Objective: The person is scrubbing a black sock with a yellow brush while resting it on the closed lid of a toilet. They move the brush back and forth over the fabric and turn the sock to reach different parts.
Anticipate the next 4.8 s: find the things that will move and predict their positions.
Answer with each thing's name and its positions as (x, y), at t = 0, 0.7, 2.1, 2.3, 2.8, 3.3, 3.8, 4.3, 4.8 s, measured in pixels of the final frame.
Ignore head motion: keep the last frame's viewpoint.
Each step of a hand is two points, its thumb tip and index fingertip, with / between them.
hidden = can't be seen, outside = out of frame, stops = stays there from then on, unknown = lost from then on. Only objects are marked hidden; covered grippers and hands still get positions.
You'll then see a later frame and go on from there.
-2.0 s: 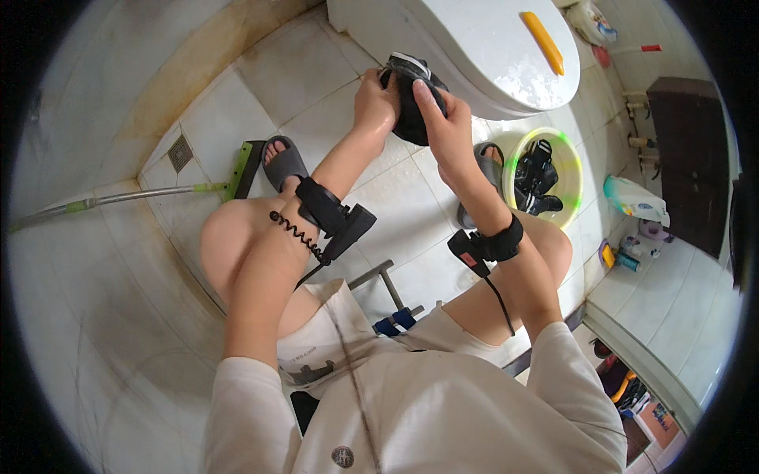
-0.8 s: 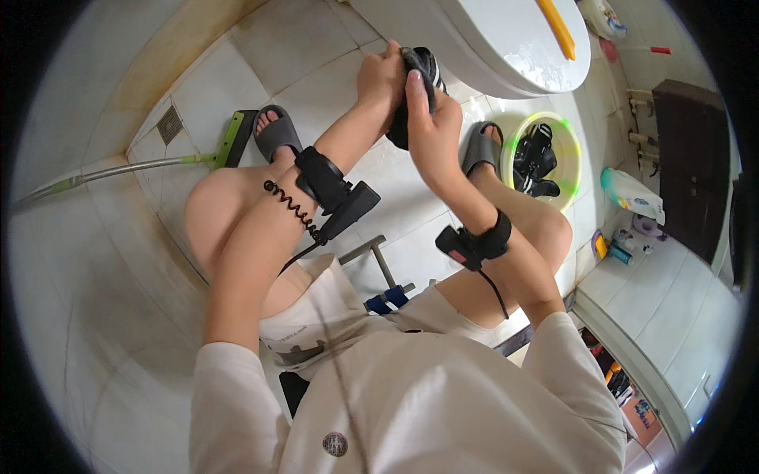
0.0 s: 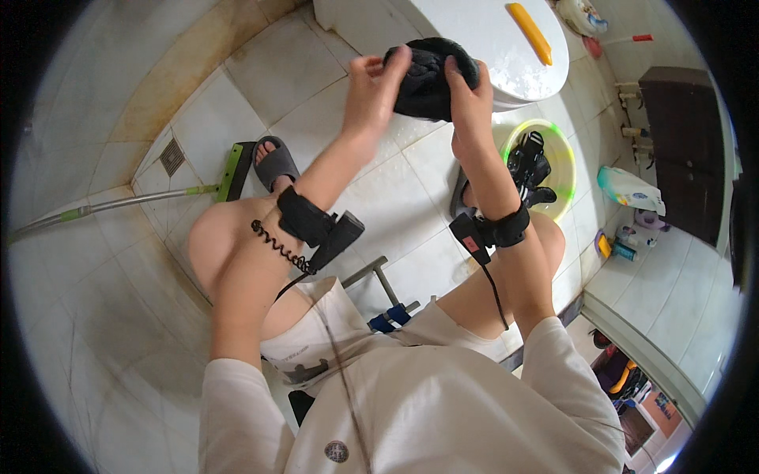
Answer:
black sock with white stripes: (429, 81) (431, 79) (422, 92) (410, 99) (410, 111) (453, 110) (415, 106) (413, 112) (407, 100)
left hand: (409, 56)/(388, 66) (396, 77)/(406, 65) (407, 86)/(414, 100) (393, 82)/(409, 91) (423, 69)/(420, 78) (416, 81)/(408, 89) (400, 72)/(411, 82) (400, 58)/(417, 72) (382, 52)/(409, 61)
right hand: (449, 61)/(449, 63) (459, 66)/(446, 56) (424, 71)/(419, 77) (433, 68)/(436, 64) (424, 100)/(433, 96) (470, 92)/(478, 93) (439, 91)/(445, 91) (430, 84)/(436, 82) (425, 79)/(421, 80)

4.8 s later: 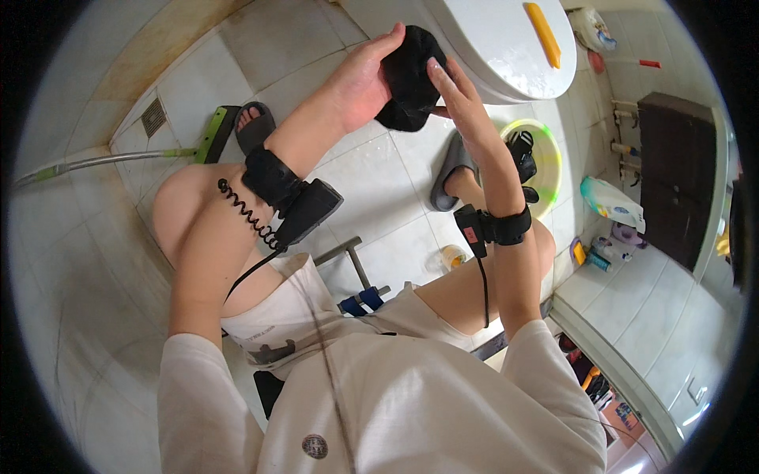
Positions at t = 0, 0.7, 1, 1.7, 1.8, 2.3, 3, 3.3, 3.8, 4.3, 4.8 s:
black sock with white stripes: (412, 78) (424, 88) (394, 115) (383, 116) (401, 120) (412, 87) (436, 72) (413, 46) (437, 52) (443, 66) (458, 76)
left hand: (396, 26)/(421, 40) (432, 58)/(411, 96) (390, 59)/(403, 79) (386, 60)/(401, 73) (395, 66)/(406, 84) (404, 23)/(418, 37) (384, 49)/(389, 70) (382, 29)/(398, 40) (411, 44)/(417, 66) (417, 42)/(416, 69) (460, 72)/(450, 93)
right hand: (436, 60)/(428, 62) (431, 51)/(433, 78) (405, 52)/(403, 71) (393, 62)/(386, 75) (411, 52)/(404, 77) (437, 77)/(398, 74) (452, 59)/(464, 50) (403, 58)/(412, 53) (434, 40)/(428, 52) (441, 57)/(428, 69) (470, 56)/(457, 62)

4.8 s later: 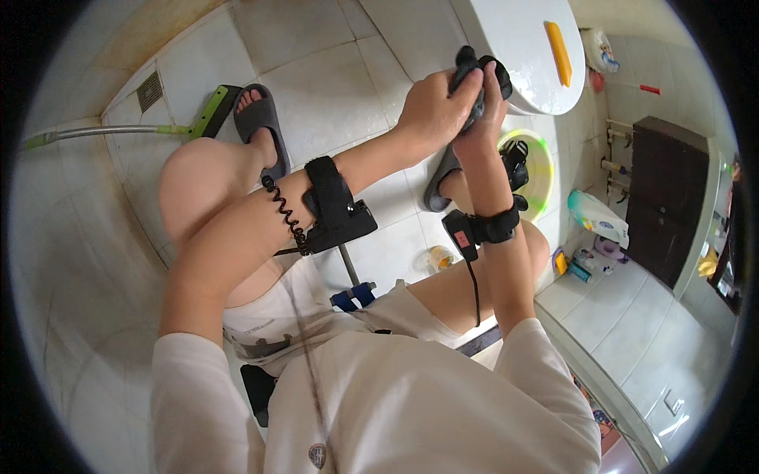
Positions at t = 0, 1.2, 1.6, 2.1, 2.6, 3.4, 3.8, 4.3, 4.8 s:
black sock with white stripes: (478, 83) (464, 80) (457, 68) (418, 79) (423, 90) (471, 74) (436, 70) (466, 73) (460, 80)
left hand: (484, 80)/(468, 98) (431, 47)/(450, 66) (451, 29)/(451, 36) (403, 21)/(409, 43) (420, 48)/(432, 70) (453, 62)/(455, 70) (415, 34)/(420, 47) (451, 44)/(442, 52) (441, 49)/(437, 57)
right hand: (492, 65)/(477, 69) (515, 76)/(499, 57) (492, 54)/(495, 55) (415, 65)/(422, 68) (432, 69)/(436, 77) (536, 58)/(522, 55) (424, 60)/(435, 64) (492, 43)/(469, 56) (484, 40)/(468, 60)

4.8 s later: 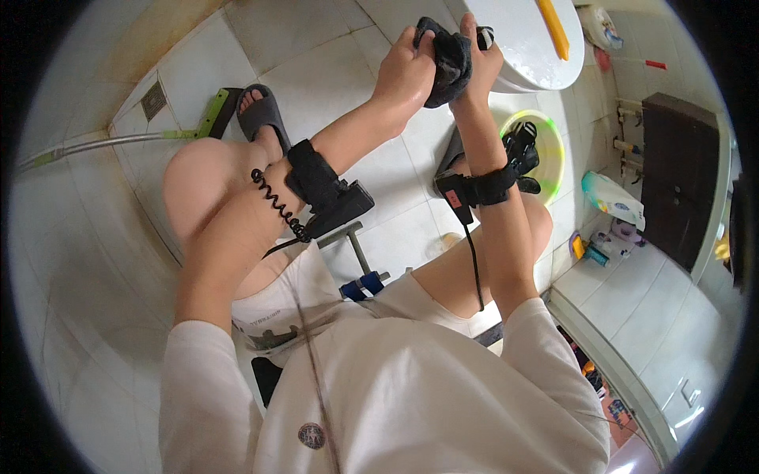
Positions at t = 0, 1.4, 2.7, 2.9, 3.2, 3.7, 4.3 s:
black sock with white stripes: (447, 62) (435, 41) (414, 78) (401, 108) (441, 70) (427, 75) (415, 75)
left hand: (421, 32)/(422, 41) (430, 10)/(410, 23) (414, 63)/(418, 83) (403, 43)/(420, 65) (433, 41)/(437, 76) (422, 38)/(435, 29) (432, 44)/(419, 38)
right hand: (465, 18)/(454, 41) (456, 22)/(450, 24) (430, 25)/(424, 54) (411, 38)/(403, 56) (474, 25)/(450, 48) (459, 49)/(450, 58) (439, 64)/(436, 49)

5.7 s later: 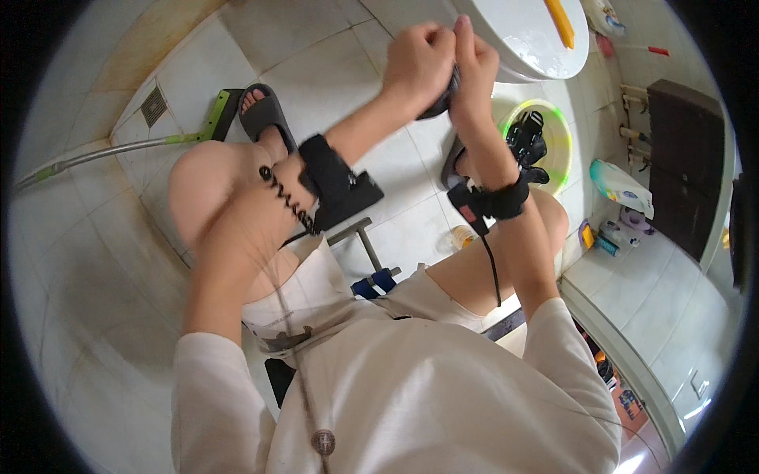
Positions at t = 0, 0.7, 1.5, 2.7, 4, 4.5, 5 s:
black sock with white stripes: (442, 95) (435, 71) (415, 54) (457, 57) (441, 80) (448, 55) (404, 80)
left hand: (448, 35)/(441, 54) outside/(416, 35) (398, 29)/(394, 43) (411, 71)/(420, 80) (441, 34)/(442, 62) (425, 28)/(419, 19) (382, 6)/(434, 22)
right hand: (456, 23)/(443, 56) (464, 47)/(426, 42) (417, 27)/(406, 50) (504, 18)/(490, 23) (458, 23)/(439, 41) (457, 37)/(463, 29) (424, 33)/(419, 32)

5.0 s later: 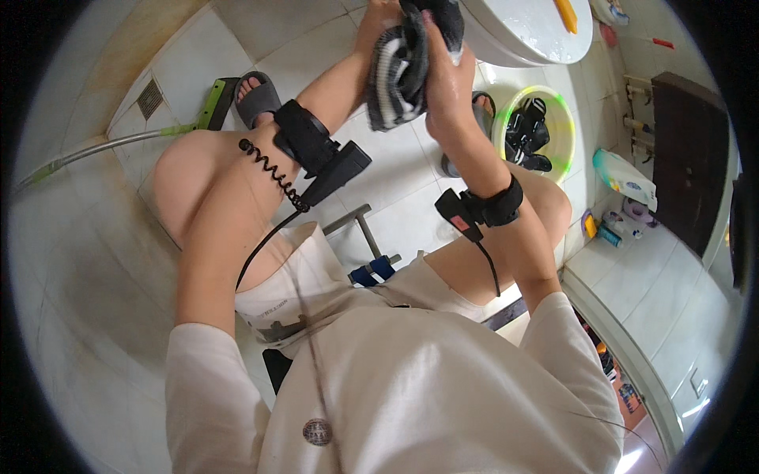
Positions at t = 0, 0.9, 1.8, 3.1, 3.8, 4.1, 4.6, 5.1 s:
black sock with white stripes: (406, 64) (506, 55) (452, 68) (402, 94) (487, 50) (445, 18) outside outside
left hand: outside/(436, 7) (413, 21)/(429, 46) (458, 28)/(437, 41) (400, 31)/(413, 55) (450, 20)/(447, 29) outside/(424, 3) outside outside
right hand: (425, 17)/(421, 17) (551, 34)/(537, 29) (472, 17)/(458, 28) (405, 41)/(413, 47) (578, 41)/(542, 39) (453, 48)/(483, 61) (425, 47)/outside unknown

